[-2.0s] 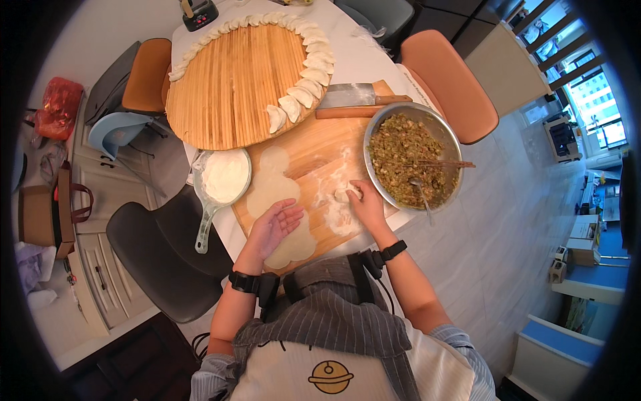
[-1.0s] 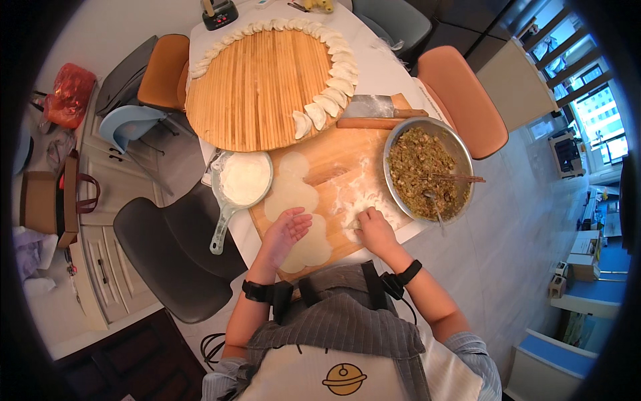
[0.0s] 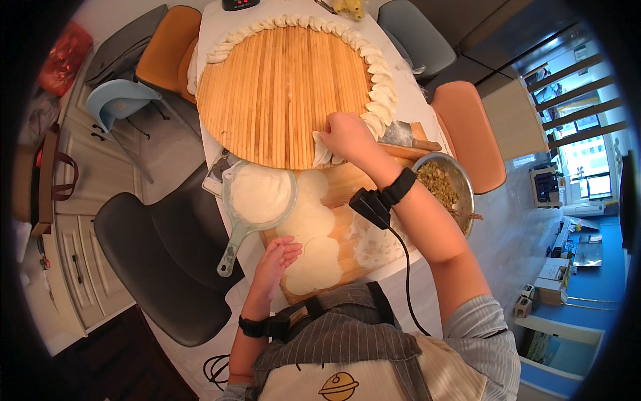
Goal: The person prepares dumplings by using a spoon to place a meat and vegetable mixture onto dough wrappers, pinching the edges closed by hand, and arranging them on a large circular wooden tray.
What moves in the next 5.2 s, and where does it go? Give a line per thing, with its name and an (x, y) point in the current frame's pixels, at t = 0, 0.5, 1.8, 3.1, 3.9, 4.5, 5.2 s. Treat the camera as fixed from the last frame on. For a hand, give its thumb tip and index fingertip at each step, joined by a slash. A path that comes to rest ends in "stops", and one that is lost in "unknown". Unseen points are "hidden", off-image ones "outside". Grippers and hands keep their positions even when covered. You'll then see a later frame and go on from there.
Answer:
dumpling wrapper dough: hidden hidden hidden (303, 203) (370, 249) (377, 230) (380, 228)
left hand: (282, 246)/(291, 239) (287, 243)/(292, 234) (309, 169)/(307, 163) (290, 252)/(294, 249) (355, 239)/(362, 231) (373, 221)/(379, 207) (375, 219)/(381, 210)
right hand: (322, 134)/(332, 134) (348, 117)/(352, 130) (394, 203)/(392, 201) (307, 201)/(309, 197) (390, 248)/(391, 238) (437, 251)/(441, 240) (431, 253)/(432, 246)

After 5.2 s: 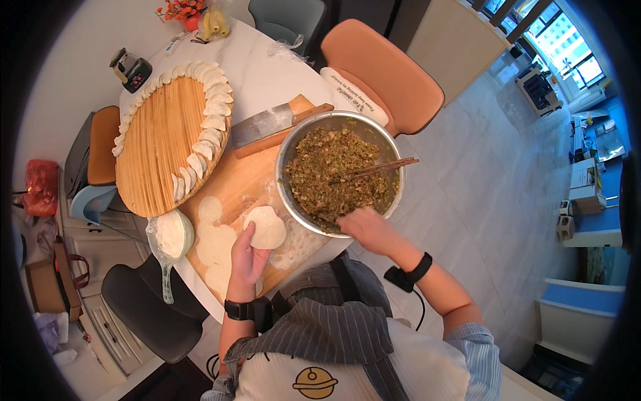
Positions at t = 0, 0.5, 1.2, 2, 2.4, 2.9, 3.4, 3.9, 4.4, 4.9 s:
dumpling wrapper dough: (264, 228) (265, 228) (264, 229) (269, 227) (300, 202) (283, 194) stops
metal spoon: (351, 208) (350, 209) (346, 202) (351, 210) (352, 184) (309, 216) (326, 189) (324, 203) (321, 210) (363, 178)
left hand: (249, 222)/(265, 209) (250, 224)/(266, 212) (250, 224)/(265, 212) (255, 221)/(271, 212) (278, 193)/(302, 184) (256, 180)/(296, 171) (258, 191)/(282, 180) (253, 196)/(281, 181) (263, 192)/(285, 181) (259, 195)/(284, 181)
right hand: (348, 232)/(345, 224) (364, 232)/(357, 223) (362, 232)/(357, 225) (378, 199)/(365, 204) (400, 184)/(379, 183) (346, 247)/(333, 237) (366, 218)/(352, 206) (367, 212)/(351, 204) (359, 238)/(349, 229) (390, 216)/(389, 203)

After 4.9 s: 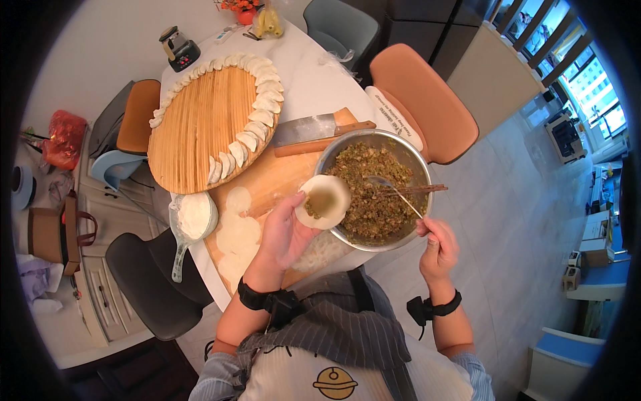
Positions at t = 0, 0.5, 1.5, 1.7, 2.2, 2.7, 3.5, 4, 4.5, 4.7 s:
dumpling wrapper dough: (322, 202) (339, 220) (320, 236) (317, 226) (308, 205) (298, 205) (299, 213) (293, 217) (299, 199) (289, 199)
metal spoon: (399, 195) (385, 240) stops
left hand: (300, 193)/(325, 185) (316, 203)/(344, 200) (347, 242)/(350, 213) (333, 230)/(334, 203) (302, 207)/(309, 191) (299, 209)/(294, 181) (300, 217)/(301, 194) (307, 224)/(302, 190) (296, 207)/(295, 173) (292, 202)/(291, 172)
right hand: (418, 235)/(419, 223) (374, 255)/(372, 244) (343, 232)/(341, 226) (334, 222)/(338, 213) (323, 216)/(333, 185) (315, 211)/(321, 189) (312, 217)/(315, 181) (312, 220)/(312, 203) (321, 193)/(326, 190) (303, 209)/(311, 197)

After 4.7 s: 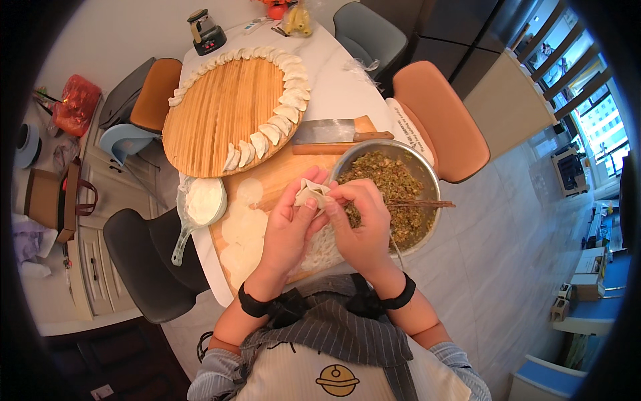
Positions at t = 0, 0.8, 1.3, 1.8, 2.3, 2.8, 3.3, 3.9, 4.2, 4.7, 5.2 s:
dumpling wrapper dough: (312, 195) (315, 215) (320, 222) (308, 222) (316, 205) (311, 209) (319, 224) (326, 232) (326, 227) stops
left hand: (314, 199)/(316, 170) (316, 222)/(324, 196) (324, 225)/(329, 196) (317, 228)/(321, 191) (297, 200)/(319, 177) (293, 201)/(318, 181) (307, 220)/(327, 201) (299, 210)/(344, 203) (290, 199)/(336, 198) (298, 199)/(342, 205) (313, 208)/(340, 196)
right hand: (326, 206)/(336, 197) (328, 214)/(333, 203) (333, 213)/(338, 210) (329, 222)/(324, 211) (332, 204)/(335, 196) (320, 213)/(319, 204) (317, 231)/(317, 214) (322, 226)/(325, 224) (316, 237)/(317, 208) (320, 238)/(317, 219) (331, 225)/(332, 215)

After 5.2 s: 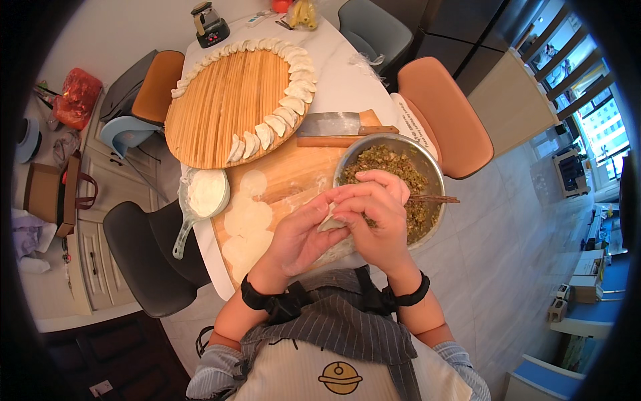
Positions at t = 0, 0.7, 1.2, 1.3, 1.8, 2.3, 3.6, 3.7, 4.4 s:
dumpling wrapper dough: (333, 219) (330, 211) (307, 220) (294, 227) (214, 193) (217, 200) (206, 174) (216, 153) (241, 153)
left hand: (322, 199)/(348, 188) (294, 190)/(338, 173) (276, 204)/(308, 189) (261, 213)/(292, 199) (201, 270)/(211, 261) (201, 274)/(209, 267) (215, 267)/(221, 261) (216, 264)/(224, 258) (213, 250)/(219, 243)
right hand: (340, 216)/(341, 206) (350, 208)/(356, 197) (310, 233)/(303, 206) (294, 241)/(286, 220) (214, 200)/(212, 191) (217, 194)/(221, 188) (202, 165)/(203, 170) (211, 150)/(218, 151) (238, 143)/(247, 139)

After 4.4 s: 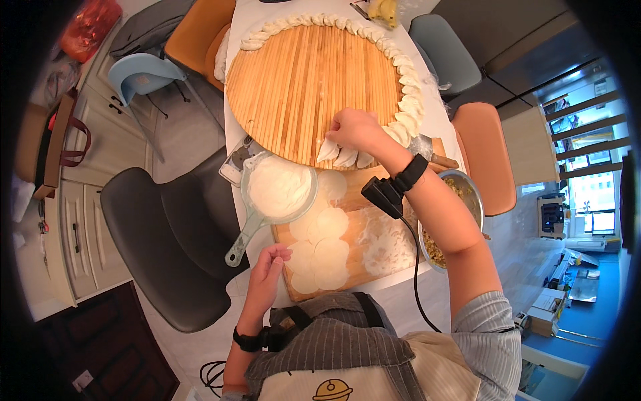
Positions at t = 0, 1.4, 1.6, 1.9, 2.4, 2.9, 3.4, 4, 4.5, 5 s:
round dough wrapper: (332, 223) (332, 223) (328, 222) (331, 223) (338, 252) (369, 266) (437, 260) (459, 248) (469, 247) (418, 238)
metal spoon: (450, 263) (450, 263) (450, 263) (450, 263) (450, 263) (450, 263) (436, 253) (434, 233) (426, 236) (430, 232)
left hand: (281, 259)/(286, 249) (307, 269)/(310, 258) (306, 270)/(311, 261) (298, 267)/(302, 258) (315, 247)/(337, 247) (346, 246)/(357, 239) (406, 244)/(411, 228) (432, 231)/(434, 215) (442, 233)/(441, 214) (393, 223)/(396, 216)
right hand: (328, 137)/(335, 133) (346, 224)/(355, 212) (337, 226)/(348, 215) (345, 222)/(351, 220) (353, 244)/(348, 244) (455, 275)/(461, 260) (438, 279)/(441, 266) (444, 251)/(446, 243) (449, 241)/(439, 240) (457, 237)/(446, 237)

